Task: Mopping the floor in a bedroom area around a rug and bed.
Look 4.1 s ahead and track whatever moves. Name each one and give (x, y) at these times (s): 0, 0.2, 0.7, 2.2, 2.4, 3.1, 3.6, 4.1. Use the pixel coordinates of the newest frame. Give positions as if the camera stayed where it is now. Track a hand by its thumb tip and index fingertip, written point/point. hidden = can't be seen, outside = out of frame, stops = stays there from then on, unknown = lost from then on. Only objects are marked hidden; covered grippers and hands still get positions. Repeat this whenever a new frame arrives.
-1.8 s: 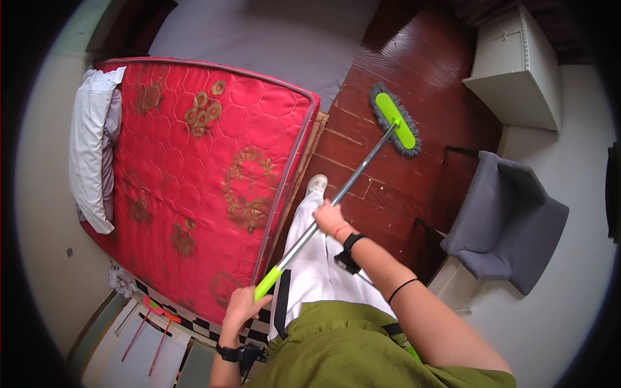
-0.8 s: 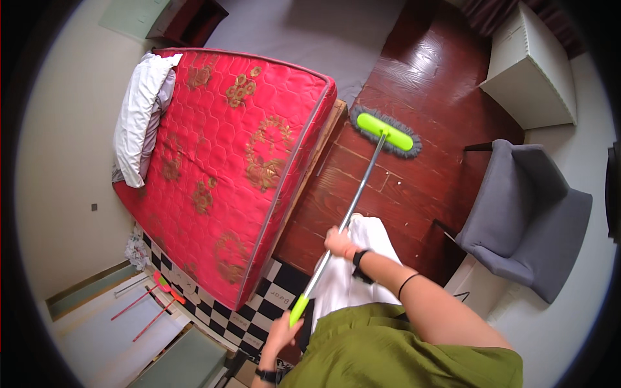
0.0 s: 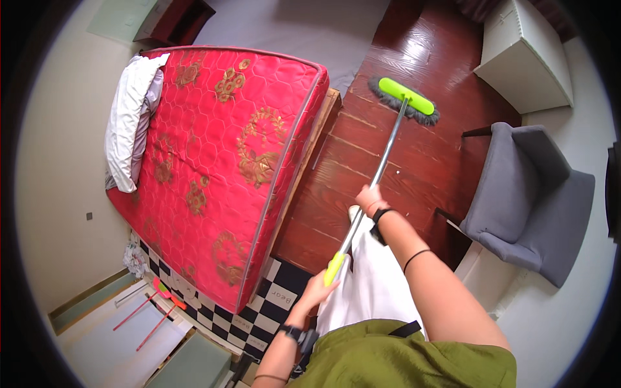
green and gray flat mop: (375, 181) (400, 176) (322, 286) (310, 321) (306, 346) (361, 306) (352, 316) (318, 354)
left hand: (335, 291)/(329, 287) (369, 273)/(357, 271) (285, 361)/(279, 359) outside outside (334, 377)/(330, 374) (317, 374)/(311, 370) outside
right hand: (359, 211)/(360, 209) (391, 189)/(390, 189) (316, 298)/(314, 295) (314, 326)/(312, 323) (311, 360)/(308, 356) (358, 310)/(359, 308) (352, 313)/(352, 309) (313, 357)/(313, 353)

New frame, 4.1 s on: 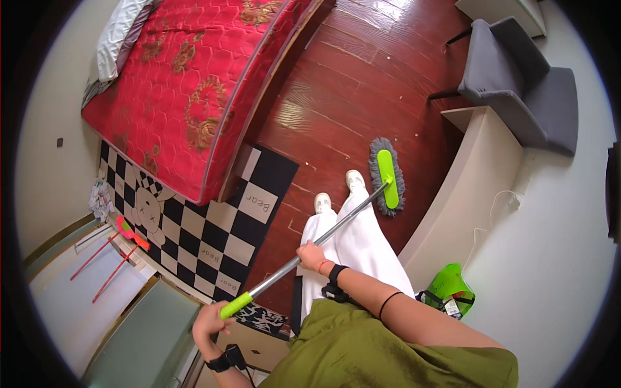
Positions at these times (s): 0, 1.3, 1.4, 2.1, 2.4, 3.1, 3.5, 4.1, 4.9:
green and gray flat mop: (312, 245) (343, 156) (331, 157) (315, 270) (343, 259) (371, 174) (286, 275) (312, 285) (274, 305)
left hand: (235, 320)/(233, 312) (300, 262)/(293, 259) (312, 277)/(303, 274) (350, 383)/(335, 379) (355, 377)/(340, 375) (343, 264)/(333, 259) (262, 355)/(247, 351) (272, 346)/(265, 337) (268, 383)/(267, 378)
right hand: (304, 260)/(303, 255) (342, 168)/(338, 164) (332, 170)/(327, 166) (328, 268)/(323, 267) (352, 259)/(348, 256) (367, 183)/(365, 173) (292, 271)/(289, 267) (315, 275)/(314, 274) (282, 310)/(280, 307)

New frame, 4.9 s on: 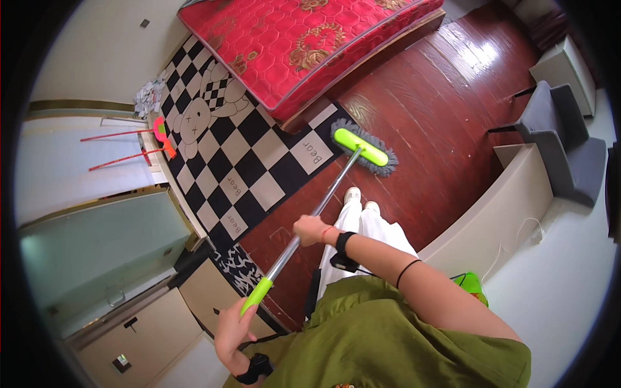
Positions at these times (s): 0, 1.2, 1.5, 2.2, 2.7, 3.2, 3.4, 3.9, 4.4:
green and gray flat mop: (310, 219) (408, 219) (373, 231) (187, 194) (207, 228) (340, 260) (328, 257) (234, 233) (312, 251)
left hand: (256, 308)/(254, 305) (358, 198)/(363, 206) (321, 222)/(323, 231) (108, 214)/(115, 229) (120, 249)/(126, 256) (290, 258)/(290, 262) (270, 253)/(271, 258) (146, 269)/(155, 282) (248, 261)/(248, 270)
right hand: (305, 240)/(304, 237) (405, 221)/(404, 221) (380, 232)/(378, 231) (203, 197)/(203, 195) (228, 229)/(233, 230) (348, 260)/(350, 259) (336, 255)/(336, 253) (242, 226)/(243, 223) (325, 244)/(327, 243)

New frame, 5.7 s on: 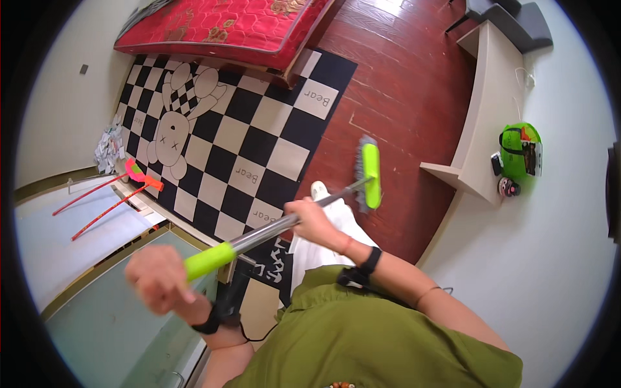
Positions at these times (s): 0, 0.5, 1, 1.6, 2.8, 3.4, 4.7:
green and gray flat mop: (296, 217) (407, 240) (317, 244) (390, 266) (282, 255) (154, 187) (104, 136)
left hand: (149, 282)/(159, 292) (398, 249)/(391, 252) (307, 357)/(294, 364) (377, 342)/(370, 344) (242, 275)/(238, 274) (93, 213)/(102, 227) (49, 166)/(52, 181)
right hand: (292, 220)/(294, 219) (398, 237)/(401, 237) (289, 226)/(292, 225) (369, 251)/(368, 251) (297, 246)/(301, 246) (183, 180)/(183, 176) (128, 150)/(128, 148)

